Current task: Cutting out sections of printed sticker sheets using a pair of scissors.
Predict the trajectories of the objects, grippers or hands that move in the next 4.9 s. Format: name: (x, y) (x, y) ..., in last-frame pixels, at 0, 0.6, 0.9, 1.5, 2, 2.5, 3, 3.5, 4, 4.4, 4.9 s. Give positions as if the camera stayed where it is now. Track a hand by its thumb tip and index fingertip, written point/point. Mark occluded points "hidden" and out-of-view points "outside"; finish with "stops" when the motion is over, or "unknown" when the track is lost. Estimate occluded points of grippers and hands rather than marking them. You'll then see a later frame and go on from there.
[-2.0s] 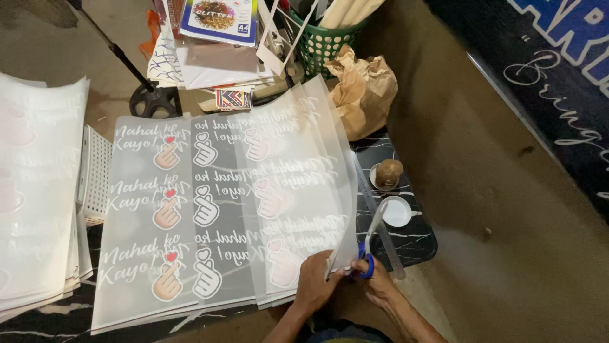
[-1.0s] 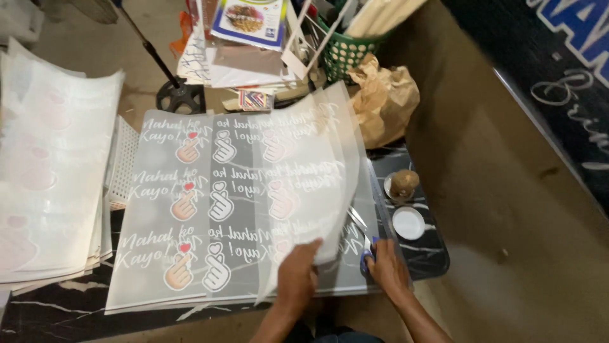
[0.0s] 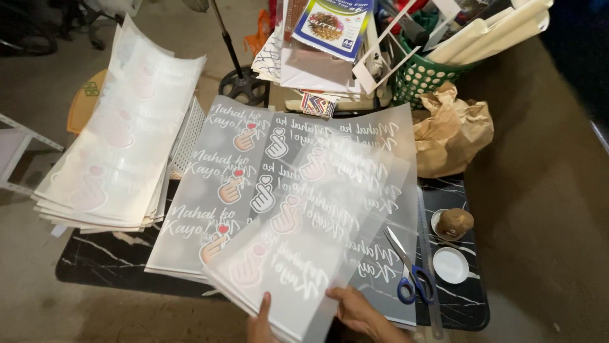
blue-handled scissors: (409, 272) (409, 272) (409, 272) (409, 272) hidden hidden hidden hidden (412, 245) (417, 262) (445, 282)
stack of cut sticker strips: (306, 229) (280, 241) (273, 235) (309, 161) (306, 183) (270, 198) (151, 151) (159, 147) (143, 143) stops
large translucent printed sticker sheet: (257, 195) (257, 195) (257, 195) (257, 195) (257, 195) (257, 195) (257, 195) (257, 195) (257, 195) (295, 200) (296, 200)
left hand: (267, 295)/(269, 292) (190, 289)/(190, 281) (183, 268)/(187, 271) (196, 231)/(196, 220) (215, 225)/(216, 211) (147, 253)/(149, 252) (122, 211)/(123, 207) (116, 228)/(83, 229) (245, 251)/(247, 237) (312, 307)/(319, 282) (317, 306)/(321, 276)
right hand: (329, 290)/(322, 282) (385, 187)/(374, 198) (353, 190)/(362, 197) (399, 185)/(405, 174) (388, 205)/(395, 196) (354, 117)/(359, 110) (179, 118)/(175, 83) (197, 161)/(200, 136) (409, 253)/(420, 241) (419, 287)/(433, 274) (428, 294)/(435, 288)

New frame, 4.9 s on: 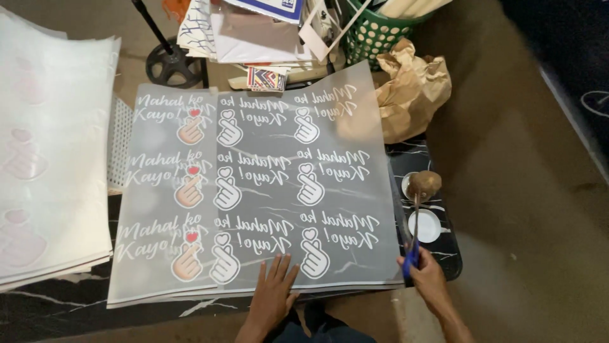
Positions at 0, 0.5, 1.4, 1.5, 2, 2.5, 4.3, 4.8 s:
blue-handled scissors: (414, 243) (363, 332) (317, 315) (319, 316) (320, 318) (319, 297) (297, 148) (294, 118)
left hand: (298, 294)/(297, 264) (296, 290)/(300, 278) (297, 297)/(297, 294) (300, 298)/(299, 294) (299, 279)/(304, 288) (301, 287)/(305, 299) unknown
right hand: (400, 257)/(406, 249) outside (312, 326)/(307, 333) (313, 327)/(309, 334) (314, 331)/(310, 334) (314, 306)/(309, 311) (296, 145)/(303, 158) (292, 118)/(293, 127)

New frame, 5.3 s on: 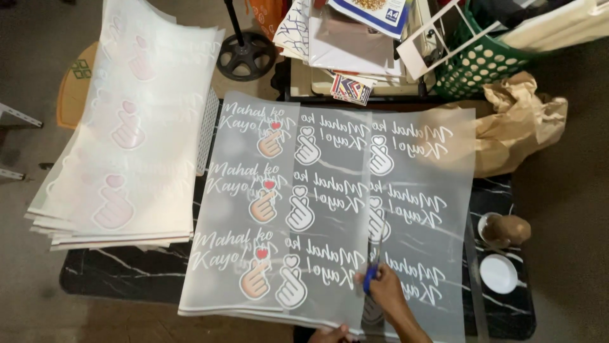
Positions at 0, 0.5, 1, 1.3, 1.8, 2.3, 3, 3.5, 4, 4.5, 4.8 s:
blue-handled scissors: (374, 265) (494, 265) (477, 252) (472, 257) (472, 295) outside outside outside (371, 335) (376, 308) (377, 291)
large translucent printed sticker sheet: (290, 210) (360, 211) (342, 205) (325, 199) (326, 202) (323, 204) (322, 208) (324, 206) (324, 211) (324, 216) (318, 218)
left hand: (340, 329)/(344, 322) (296, 303)/(308, 298) (221, 282)/(222, 271) (229, 281)/(250, 271) (318, 297)/(321, 288) (362, 303)/(360, 301) (359, 305)/(360, 298) (360, 311)/(354, 291) (360, 320)/(352, 293) (360, 325)/(353, 299) (358, 327)/(351, 298)
right hand: (357, 276)/(367, 274) (465, 277)/(480, 263) (465, 268)/(477, 259) (454, 263)/(460, 272) (457, 298)/(469, 304) outside outside outside outside (375, 310)/(366, 319) (374, 292)/(366, 302)

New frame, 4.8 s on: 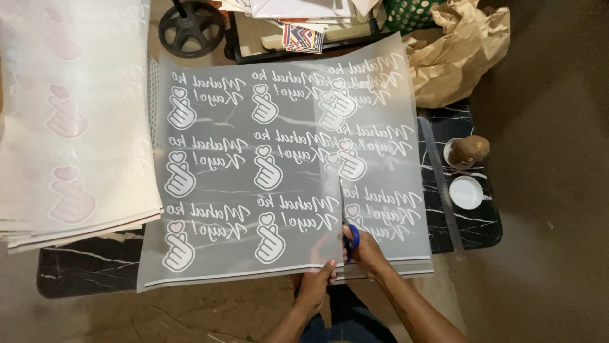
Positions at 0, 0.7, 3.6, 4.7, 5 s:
blue-handled scissors: (348, 226) (339, 194) (346, 126) (359, 317) (342, 301)
large translucent printed sticker sheet: (281, 170) (260, 170) (256, 171) (309, 149) (316, 157)
left hand: (334, 260)/(326, 238) (329, 260)/(321, 238) (302, 282)/(316, 275) (305, 240)/(315, 238) (323, 252)/(318, 236)
right hand: (346, 227)/(341, 238) (335, 194)/(333, 206) (339, 142)/(344, 138) (362, 330)/(354, 337) (341, 307)/(332, 318)

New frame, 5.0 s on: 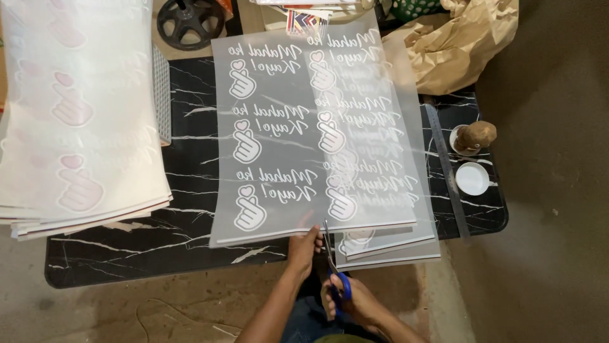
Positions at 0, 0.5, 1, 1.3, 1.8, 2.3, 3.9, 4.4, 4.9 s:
blue-handled scissors: (336, 272) (335, 269) (334, 248) (335, 237) (328, 196) (313, 171) (286, 99) (280, 94) (341, 72)
large translucent printed sticker sheet: (309, 135) (309, 138) (311, 145) (308, 148) (295, 154) (277, 159) (258, 178) (281, 166) (306, 153)
left hand: (318, 227)/(313, 213) (319, 229)/(312, 214) (321, 236)/(311, 216) (322, 239)/(311, 219) (320, 246)/(311, 224) (313, 247)/(303, 228) (316, 273)/(307, 249) unknown
right hand: (335, 276)/(327, 288) (332, 274)/(329, 283) (333, 253)/(328, 263) (333, 236)/(329, 250) (327, 197)/(324, 209) (309, 169)/(311, 182) (282, 97)/(288, 110) (272, 97)/(279, 105) (352, 92)/(351, 87)

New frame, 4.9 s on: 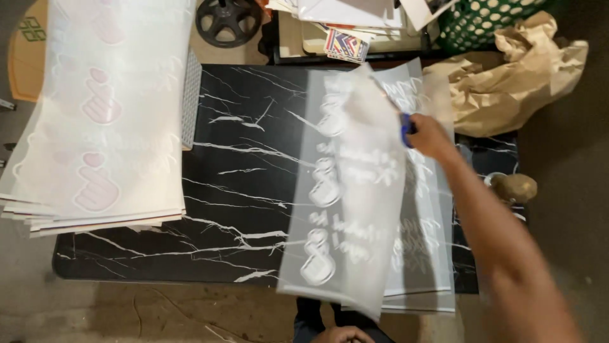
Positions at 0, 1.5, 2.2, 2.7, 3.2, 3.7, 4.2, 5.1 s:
blue-handled scissors: (400, 114) (459, 313) (396, 308) (347, 269) (314, 108) (207, 49) (198, 56) (313, 217)
large translucent printed sticker sheet: (347, 191) (385, 211) (346, 209) (304, 228) (155, 147) (147, 114) (100, 110) (136, 115)
left hand: (358, 341)/(368, 338) (351, 312)/(360, 298) (292, 284)/(286, 278) (259, 292)/(272, 270) outside/(6, 214) (105, 207)/(85, 189) (52, 183)/(39, 181) (191, 199)/(193, 190)
right hand: (408, 137)/(408, 131) (444, 321)/(435, 325) (381, 319)/(391, 319) (345, 256)/(326, 261) (307, 102)/(309, 108) (203, 65)/(208, 64) (202, 72)/(211, 58) (302, 225)/(310, 225)

